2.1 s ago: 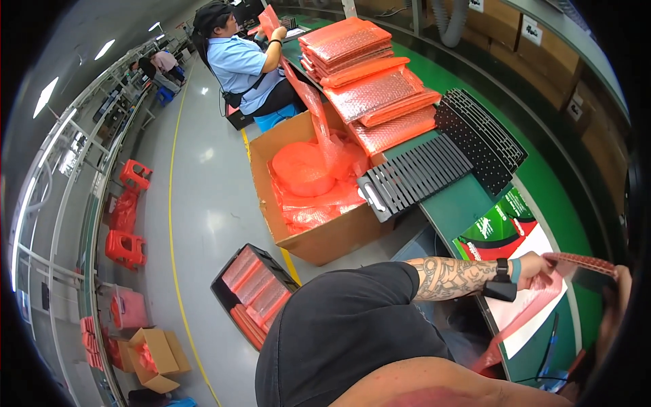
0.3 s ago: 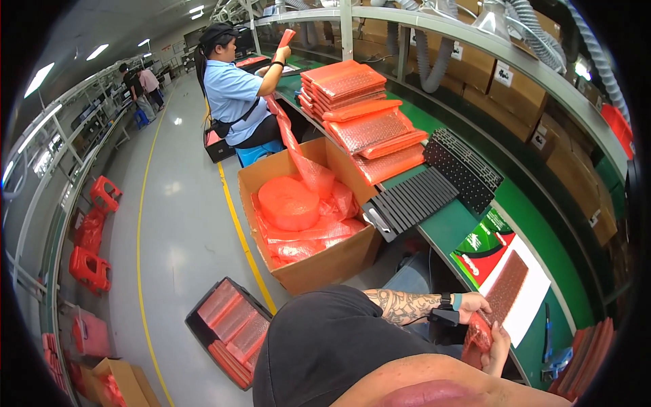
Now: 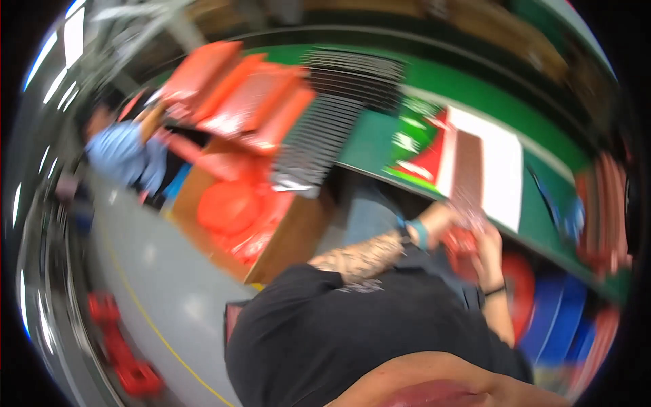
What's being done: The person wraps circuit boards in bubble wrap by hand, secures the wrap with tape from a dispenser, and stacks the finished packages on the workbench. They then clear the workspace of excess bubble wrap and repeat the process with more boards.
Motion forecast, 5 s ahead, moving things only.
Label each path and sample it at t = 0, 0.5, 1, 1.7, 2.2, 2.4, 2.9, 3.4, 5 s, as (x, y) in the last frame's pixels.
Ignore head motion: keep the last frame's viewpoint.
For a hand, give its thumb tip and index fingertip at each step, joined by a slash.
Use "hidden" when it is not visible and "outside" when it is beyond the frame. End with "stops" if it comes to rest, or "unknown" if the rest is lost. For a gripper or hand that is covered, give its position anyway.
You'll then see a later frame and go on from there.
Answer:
bubble-wrapped circuit board bundle: (468, 175) (464, 178) (468, 167) (461, 152) (468, 177) (464, 157) (449, 161) (446, 165) (520, 114)
pink bubble wrap strip: (461, 247) (453, 252) (458, 239) (465, 226) (475, 232) (472, 225) (460, 232) (457, 231) (506, 186)
black circuit board: hidden hidden hidden hidden (340, 78) (421, 72) (472, 169) (463, 166) hidden
left hand: (468, 215)/(473, 210) (453, 226)/(457, 222) (454, 203)/(458, 214) (452, 189)/(450, 201) (463, 196)/(458, 207) (459, 198)/(453, 204) (445, 203)/(453, 210) (438, 202)/(451, 206) (510, 157)/(515, 145)
right hand: (473, 224)/(469, 215) (465, 224)/(457, 230) (471, 214)/(461, 215) (477, 144)/(477, 140) (375, 90)/(379, 86) (436, 69)/(443, 70) (485, 183)/(490, 171) (474, 187)/(484, 174) (591, 157)/(593, 154)

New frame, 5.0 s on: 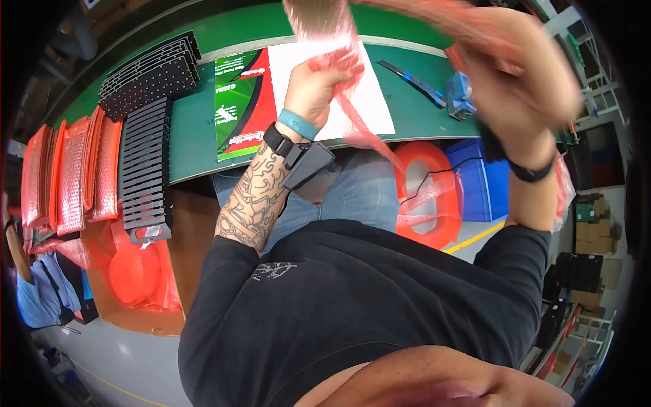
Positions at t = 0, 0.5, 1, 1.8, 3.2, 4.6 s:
bubble-wrapped circuit board bundle: (323, 18) (496, 62) (423, 121) (310, 110) (309, 107) (320, 110)
pink bubble wrap strip: (351, 102) (462, 133) (428, 198) (342, 190) (332, 176) (335, 198)
left hand: (339, 69)/(342, 53) (500, 96)/(510, 75) (423, 168)/(446, 139) (321, 173)/(336, 161) (311, 157)/(325, 161) (339, 173)/(326, 177)

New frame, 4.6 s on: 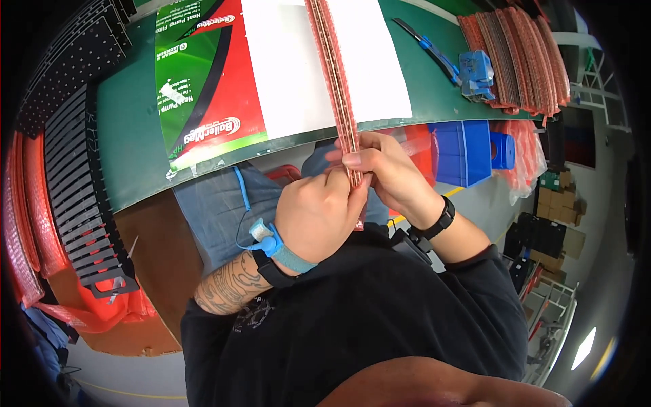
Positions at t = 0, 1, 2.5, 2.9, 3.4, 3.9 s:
bubble-wrapped circuit board bundle: (337, 81) (324, 67) (293, 78) (270, 71) (263, 67) (260, 73)
pink bubble wrap strip: (359, 219) (359, 209) (320, 161) (331, 168) (326, 170) (326, 172)
black circuit board: hidden hidden outside (312, 60) (301, 65) (297, 67)
left hand: (364, 182)/(344, 186) (357, 184)/(341, 184) (293, 137)/(306, 145) (296, 150)/(314, 144) (297, 157)/(312, 147) (300, 163)/(310, 149)

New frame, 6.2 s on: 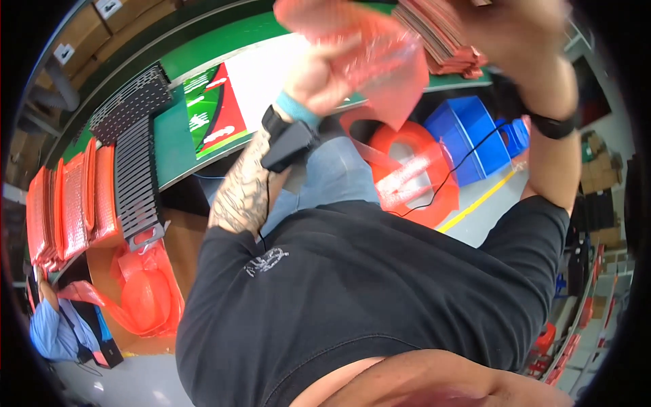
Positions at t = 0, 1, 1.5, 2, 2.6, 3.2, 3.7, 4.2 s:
bubble-wrapped circuit board bundle: (320, 15) (259, 90) (265, 101) (264, 98) (274, 106) (274, 106) (260, 100) (251, 106)
pink bubble wrap strip: (387, 71) (295, 149) (301, 152) (301, 153) (311, 158) (302, 161) (299, 160) (273, 165)
left hand: (356, 35)/(380, 21) (259, 119)/(284, 109) (274, 128)/(290, 122) (274, 129)/(291, 125) (285, 130)/(296, 134) (288, 126)/(293, 139) (277, 136)/(287, 132) (255, 149)/(266, 143)
right hand: outside (283, 141)/(272, 105) (301, 136)/(283, 114) (298, 136)/(282, 124) (305, 123)/(294, 130) (302, 132)/(288, 133) (299, 122)/(289, 127) (218, 60)/(226, 66)

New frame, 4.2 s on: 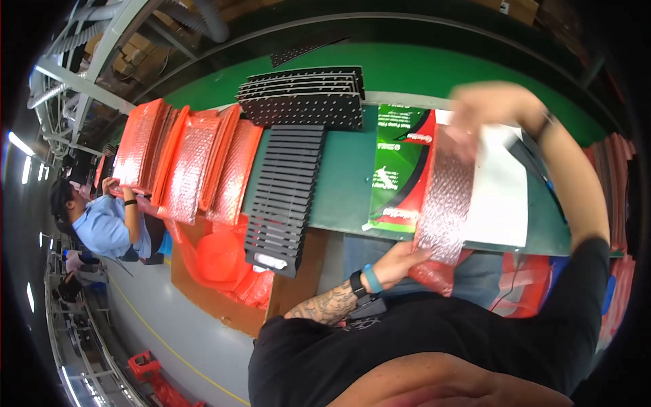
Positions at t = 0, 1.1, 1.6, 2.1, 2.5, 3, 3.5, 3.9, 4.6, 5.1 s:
bubble-wrapped circuit board bundle: (448, 195) (454, 197) (453, 202) (433, 201) (432, 207) (432, 205) (548, 262) hidden (551, 382) (497, 290)
pink bubble wrap strip: (433, 277) (434, 280) (447, 272) (452, 272) (454, 274) (453, 276) (475, 248) (548, 232) (542, 300) (476, 287)
black circuit board: (303, 51) (442, 63) (492, 192) (457, 202) (453, 209) (454, 204) hidden hidden hidden hidden
left hand: (428, 250)/(439, 245) (428, 262)/(436, 260) (436, 251)/(449, 246) (432, 245)/(450, 242) (437, 252)/(452, 244) (443, 258)/(451, 246) (472, 235)/(478, 204) (567, 214)/(577, 191) (550, 291)/(567, 272) (472, 240)/(500, 238)
right hand: (451, 140)/(451, 145) (459, 63)/(453, 45) (500, 173)/(507, 143) (463, 191)/(481, 162) (459, 198)/(477, 169) (450, 138)/(449, 117) (606, 261)/(619, 215) unknown

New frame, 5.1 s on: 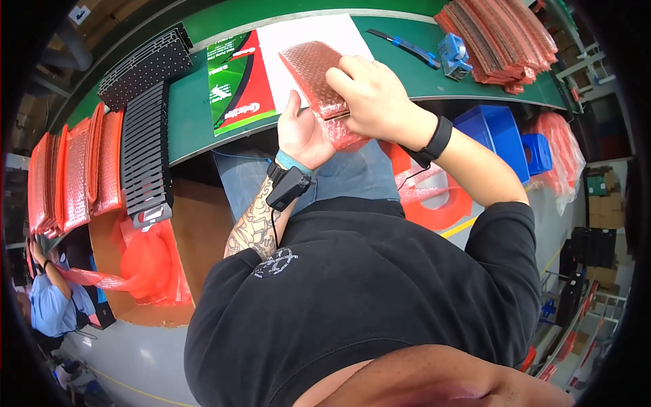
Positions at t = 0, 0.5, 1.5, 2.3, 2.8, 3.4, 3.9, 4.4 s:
bubble-wrapped circuit board bundle: (315, 73) (299, 63) (303, 55) stops
pink bubble wrap strip: (344, 133) (338, 147) (332, 131) (333, 126) (328, 132) (328, 146) (334, 143) (441, 129)
blue and black utility knife: (405, 47) (405, 47) (405, 47) (361, 65) (374, 78) (397, 68) (395, 41) (404, 54)
left hand: (305, 87)/(338, 77) (312, 100)/(333, 94) (313, 111)/(321, 107) (308, 107)/(318, 116) (304, 111)/(318, 119) (310, 135)/(318, 140) (315, 165)/(319, 154) (307, 121)/(311, 114)
right hand: (340, 104)/(337, 83) (322, 126)/(318, 85) (315, 87)/(309, 68) (375, 61)/(369, 54) (338, 97)/(332, 93) (406, 70)/(398, 62) (403, 42)/(403, 34) (478, 59)/(476, 64)

